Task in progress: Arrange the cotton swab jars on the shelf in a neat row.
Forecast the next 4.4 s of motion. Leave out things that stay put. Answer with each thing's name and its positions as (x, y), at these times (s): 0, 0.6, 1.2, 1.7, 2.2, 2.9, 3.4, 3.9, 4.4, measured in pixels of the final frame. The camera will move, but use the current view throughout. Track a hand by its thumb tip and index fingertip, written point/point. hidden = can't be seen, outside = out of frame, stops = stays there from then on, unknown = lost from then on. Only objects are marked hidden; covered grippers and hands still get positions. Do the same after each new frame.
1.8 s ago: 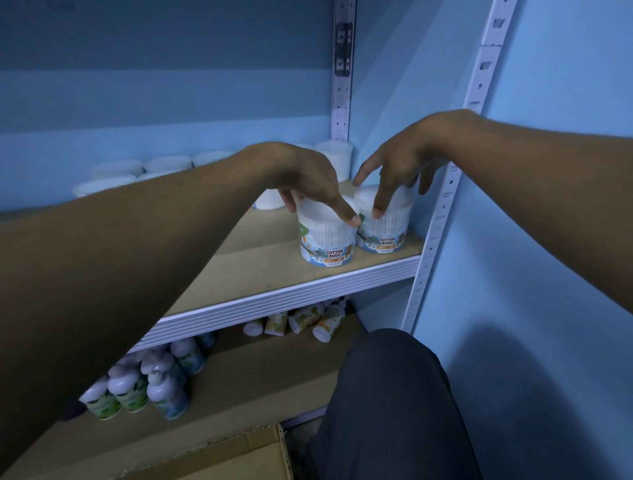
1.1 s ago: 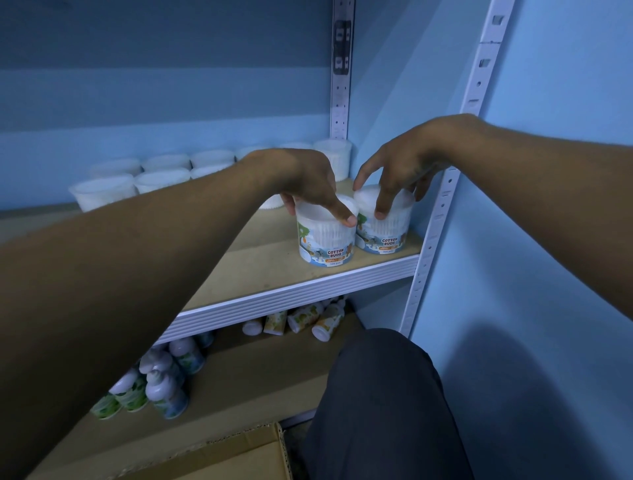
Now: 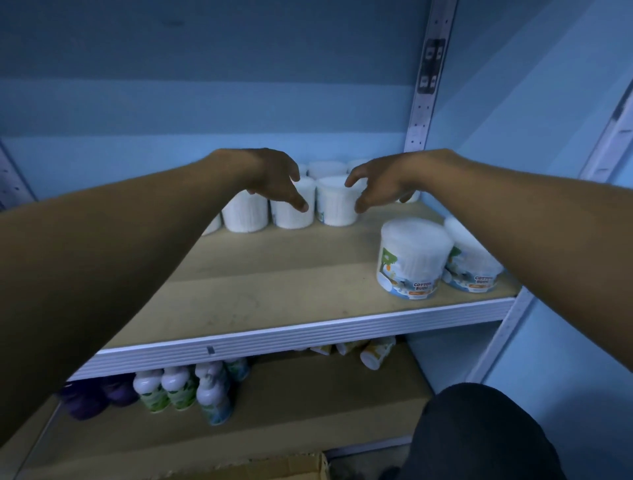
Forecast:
clear cotton swab jar: (293, 205) (292, 207) (292, 215) (276, 234) (268, 254) (263, 269) stops
clear cotton swab jar: (337, 201) (339, 204) (340, 213) (334, 232) (331, 252) (331, 265) stops
left hand: (310, 203)/(297, 175) (315, 199)/(311, 172) (312, 215)/(309, 186) (299, 235)/(299, 198) (294, 258)/(292, 213) (294, 274)/(256, 227) (266, 267)/(267, 230) (287, 266)/(253, 235) (263, 273)/(274, 233)
right hand: (354, 210)/(345, 185) (313, 203)/(316, 176) (320, 212)/(321, 188) (313, 227)/(310, 200) (307, 253)/(300, 213) (321, 276)/(297, 197) (294, 271)/(320, 231) (322, 273)/(300, 219) (308, 266)/(315, 229)

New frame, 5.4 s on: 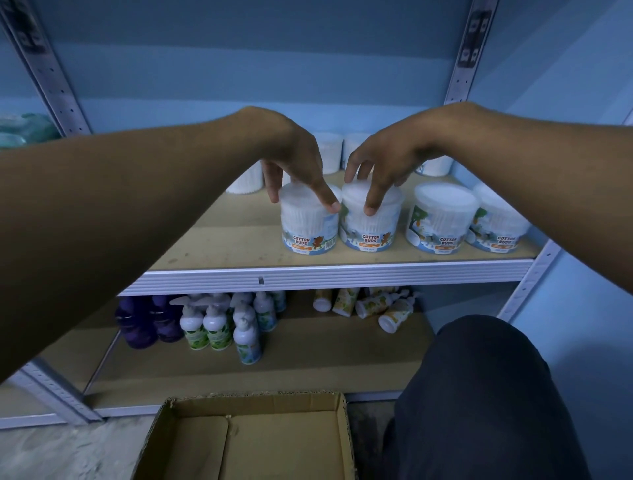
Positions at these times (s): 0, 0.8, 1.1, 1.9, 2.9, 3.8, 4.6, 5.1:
clear cotton swab jar: (237, 164) (237, 164) (237, 164) (237, 164) (234, 167) (201, 187) (161, 218) (160, 219)
clear cotton swab jar: (246, 179) (246, 179) (246, 179) (246, 179) (273, 163) (248, 184) (220, 211) (215, 213)
left hand: (343, 211)/(316, 195) (342, 213)/(319, 196) (349, 215)/(322, 200) (272, 183)/(264, 164) (257, 168)/(260, 141) (233, 188)/(234, 153) (195, 220)/(190, 185) (181, 212)/(185, 184)
right hand: (366, 216)/(347, 185) (361, 215)/(345, 186) (370, 216)/(352, 187) (310, 174)/(310, 166) (262, 158)/(265, 143) (234, 184)/(239, 158) (228, 209)/(213, 177) (197, 211)/(240, 184)

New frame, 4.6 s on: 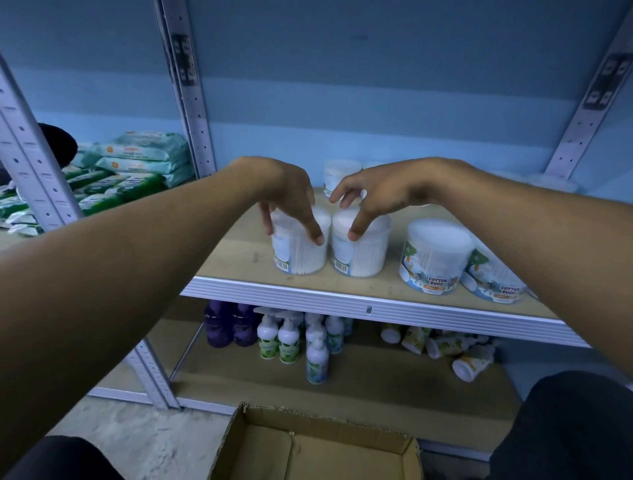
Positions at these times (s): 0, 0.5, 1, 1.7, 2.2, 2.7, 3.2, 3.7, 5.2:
clear cotton swab jar: (300, 240) (299, 242) (304, 247) (308, 248) (311, 245) (312, 246) (311, 245) (310, 245) (310, 262)
clear cotton swab jar: (360, 242) (360, 245) (367, 249) (372, 252) (374, 254) (374, 254) (374, 253) (375, 252) (391, 266)
left hand: (322, 244)/(309, 209) (310, 236)/(306, 208) (336, 237)/(297, 221) (322, 243)/(324, 215) (323, 243)/(326, 208) (328, 242)/(317, 216) (330, 240)/(316, 216) (332, 242)/(310, 218) (456, 206)/(446, 192)
right hand: (352, 237)/(334, 204) (330, 238)/(357, 213) (367, 242)/(339, 212) (359, 247)/(350, 214) (358, 250)/(349, 208) (361, 251)/(352, 215) (361, 251)/(351, 215) (363, 253)/(351, 217) (518, 212)/(516, 195)

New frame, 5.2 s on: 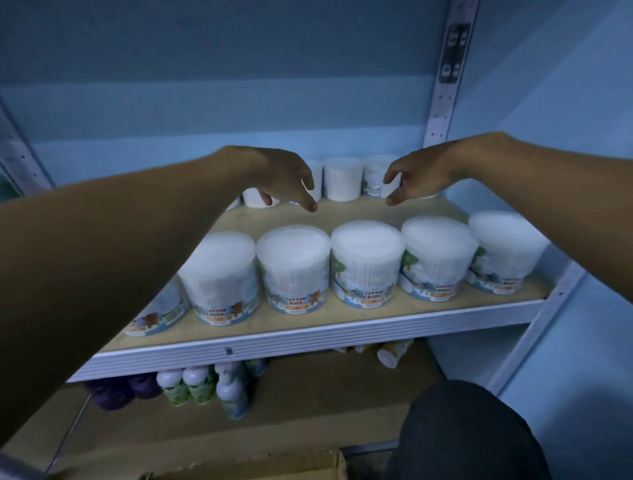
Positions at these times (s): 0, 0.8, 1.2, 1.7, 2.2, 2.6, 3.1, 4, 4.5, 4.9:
clear cotton swab jar: (379, 176) (379, 176) (382, 178) (383, 179) (387, 191) (385, 206) stops
clear cotton swab jar: hidden (421, 178) (421, 178) (425, 180) (434, 193) (438, 204) stops
left hand: (319, 207)/(313, 190) (398, 175)/(391, 149) (400, 177)/(393, 151) (401, 175)/(398, 157) (403, 183)/(399, 166) (409, 202)/(389, 183) (397, 207)/(395, 171) (395, 200)/(394, 171) (405, 205)/(386, 185) (415, 200)/(388, 175)
right hand: (383, 202)/(384, 182) (410, 177)/(415, 143) (407, 170)/(413, 141) (410, 173)/(410, 148) (415, 185)/(413, 164) (434, 206)/(409, 179) (420, 198)/(427, 174) (421, 190)/(429, 168) (427, 198)/(421, 176) (424, 192)/(416, 167)

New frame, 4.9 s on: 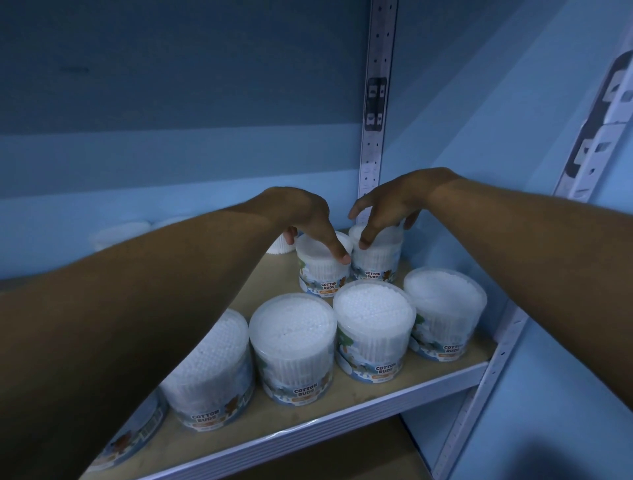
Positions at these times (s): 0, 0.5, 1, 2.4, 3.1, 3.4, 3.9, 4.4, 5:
clear cotton swab jar: (324, 264) (324, 265) (326, 264) (333, 272) stops
clear cotton swab jar: (376, 254) (375, 255) (377, 254) (388, 258) (391, 260) (392, 259) (393, 260) (393, 260) hidden
left hand: (350, 258)/(322, 227) (342, 268)/(328, 236) (349, 264)/(327, 235) (358, 271)/(334, 253) (365, 277)/(336, 258) (367, 276)/(336, 256) (323, 258)/(306, 231) (252, 247)/(245, 211) (245, 247)/(242, 209)
right hand: (359, 248)/(350, 217) (363, 254)/(354, 227) (362, 251)/(353, 226) (378, 269)/(362, 238) (385, 273)/(366, 241) (386, 273)/(368, 241) (350, 249)/(343, 218) (286, 250)/(289, 215) (254, 239)/(256, 205)

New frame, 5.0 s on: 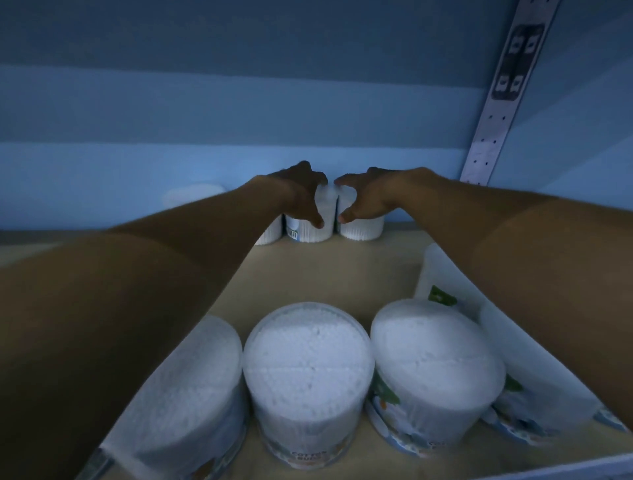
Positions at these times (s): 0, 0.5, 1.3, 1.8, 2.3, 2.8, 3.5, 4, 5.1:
clear cotton swab jar: (310, 216) (312, 218) (302, 259) (291, 265) (288, 264) stops
clear cotton swab jar: (361, 214) (364, 217) (368, 259) (362, 262) (363, 262) (357, 260) stops
left hand: (326, 227)/(323, 183) (329, 227)/(332, 183) (326, 254)/(317, 218) (322, 265)/(305, 213) (321, 261)/(284, 232) (326, 257)/(290, 211) (322, 268)/(286, 230) (305, 267)/(299, 222) (312, 266)/(290, 226)
right hand: (336, 219)/(338, 179) (347, 211)/(339, 179) (342, 240)/(338, 216) (339, 261)/(343, 194) (335, 255)/(360, 225) (337, 250)/(335, 199) (355, 264)/(328, 231) (334, 257)/(341, 226) (340, 265)/(325, 219)

